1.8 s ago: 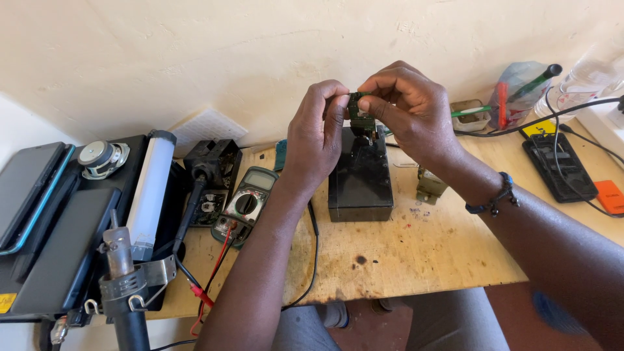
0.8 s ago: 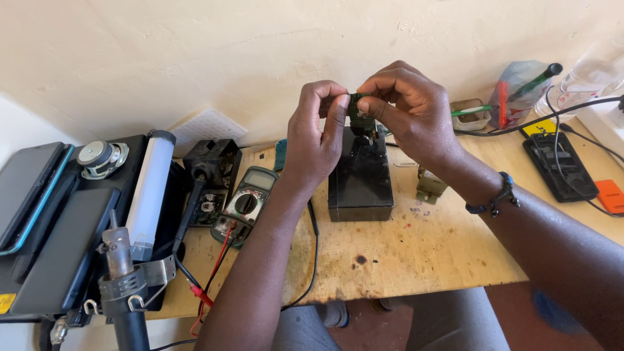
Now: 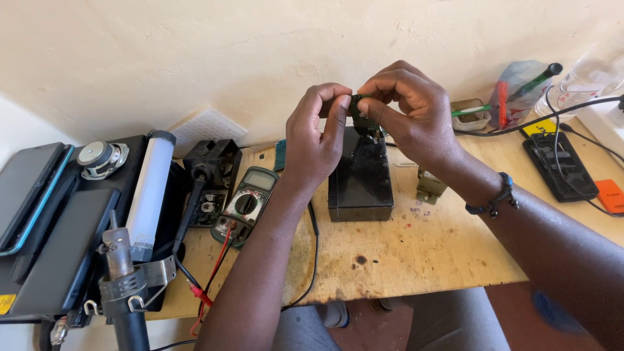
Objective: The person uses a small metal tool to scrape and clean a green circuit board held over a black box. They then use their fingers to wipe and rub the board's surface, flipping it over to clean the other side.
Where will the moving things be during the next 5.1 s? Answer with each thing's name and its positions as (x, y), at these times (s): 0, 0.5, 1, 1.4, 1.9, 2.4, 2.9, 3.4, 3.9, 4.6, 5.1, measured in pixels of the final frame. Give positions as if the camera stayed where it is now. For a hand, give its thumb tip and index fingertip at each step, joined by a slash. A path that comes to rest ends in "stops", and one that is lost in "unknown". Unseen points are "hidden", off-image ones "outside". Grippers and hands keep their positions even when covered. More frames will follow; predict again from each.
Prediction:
green circuit board: (366, 121) (363, 124) (363, 123) (365, 125) (378, 137) (380, 140) (375, 139) (369, 137) (365, 136) (365, 132) (365, 130)
left hand: (346, 101)/(349, 92) (348, 102)/(351, 94) (356, 106)/(357, 100) (361, 109)/(365, 101) (360, 111)/(367, 93) (359, 110)/(368, 90) (350, 106)/(362, 92) (347, 102)/(357, 92) stops
right hand: (359, 102)/(362, 94) (363, 103)/(363, 101) (370, 105)/(367, 103) (375, 107)/(369, 108) (383, 105)/(383, 103) (371, 112)/(364, 105) (365, 111)/(354, 109) (368, 106)/(361, 106) (360, 106)/(360, 105) stops

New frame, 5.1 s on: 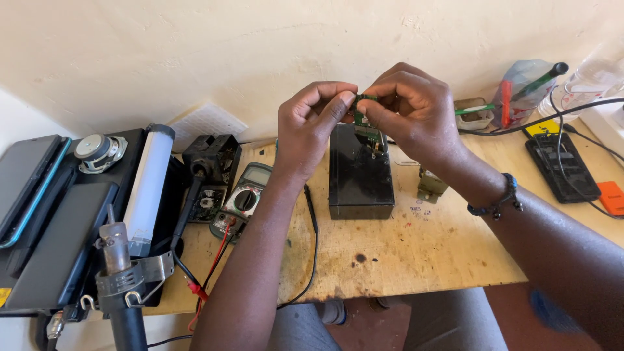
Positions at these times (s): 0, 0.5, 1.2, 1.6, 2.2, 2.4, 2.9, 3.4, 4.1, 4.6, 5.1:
green circuit board: (368, 127) (366, 127) (361, 121) (363, 122) (365, 122) (365, 123) (383, 142) (383, 153) (380, 160) stops
left hand: (347, 97)/(356, 90) (349, 97)/(357, 89) (353, 99)/(357, 93) (359, 103)/(362, 95) (365, 106)/(368, 98) (366, 107)/(369, 98) (363, 109)/(375, 95) (366, 113)/(369, 109) (367, 120)/(368, 110) stops
right hand: (360, 103)/(363, 100) (360, 102)/(363, 100) (369, 103)/(365, 99) (375, 102)/(370, 101) (377, 106)/(375, 107) (380, 106)/(377, 107) (386, 105)/(389, 104) (380, 120)/(384, 112) (371, 126)/(380, 113) stops

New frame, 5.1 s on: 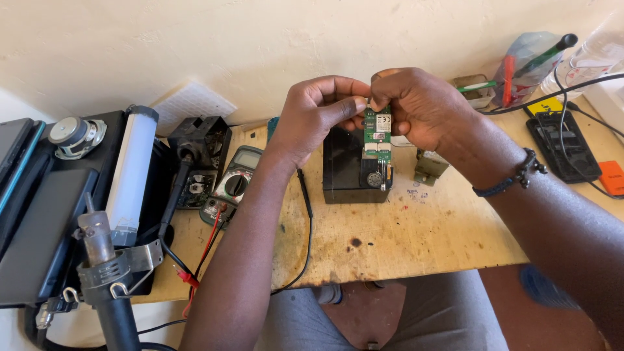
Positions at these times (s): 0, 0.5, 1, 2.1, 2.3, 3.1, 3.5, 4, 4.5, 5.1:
green circuit board: (377, 144) (377, 145) (378, 145) (376, 145) (370, 143) (359, 136) (362, 135) (362, 136) (367, 139) (374, 137)
left hand: (365, 102)/(368, 91) (365, 103)/(368, 91) (360, 102)/(366, 93) (363, 106)/(369, 94) (360, 103)/(366, 91) (351, 97)/(354, 84) (352, 97)/(353, 85) (352, 96)/(354, 85) (358, 99)/(358, 85) (351, 94)/(360, 89)
right hand: (370, 108)/(373, 93) (372, 109)/(372, 93) (372, 109)/(374, 97) (375, 108)/(393, 96) (372, 99)/(380, 101) (362, 99)/(361, 100) (362, 98)/(359, 93) (363, 97)/(361, 94) (364, 94)/(366, 104) (371, 94)/(371, 99)

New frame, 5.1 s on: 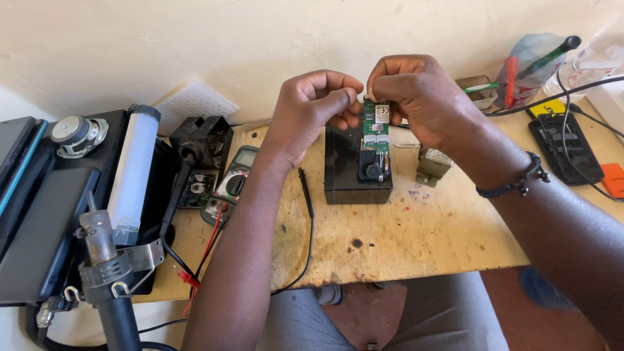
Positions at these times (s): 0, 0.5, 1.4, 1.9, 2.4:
green circuit board: (375, 137) (376, 138) (368, 115) (355, 101) (341, 98)
left hand: (353, 95)/(362, 90) (356, 95)/(364, 107) (391, 119)/(368, 80) (376, 113)/(364, 69) (353, 110)/(353, 71)
right hand: (373, 94)/(373, 100) (372, 95)/(377, 100) (384, 80)/(405, 83) (383, 71)/(392, 78) (378, 83)/(374, 71)

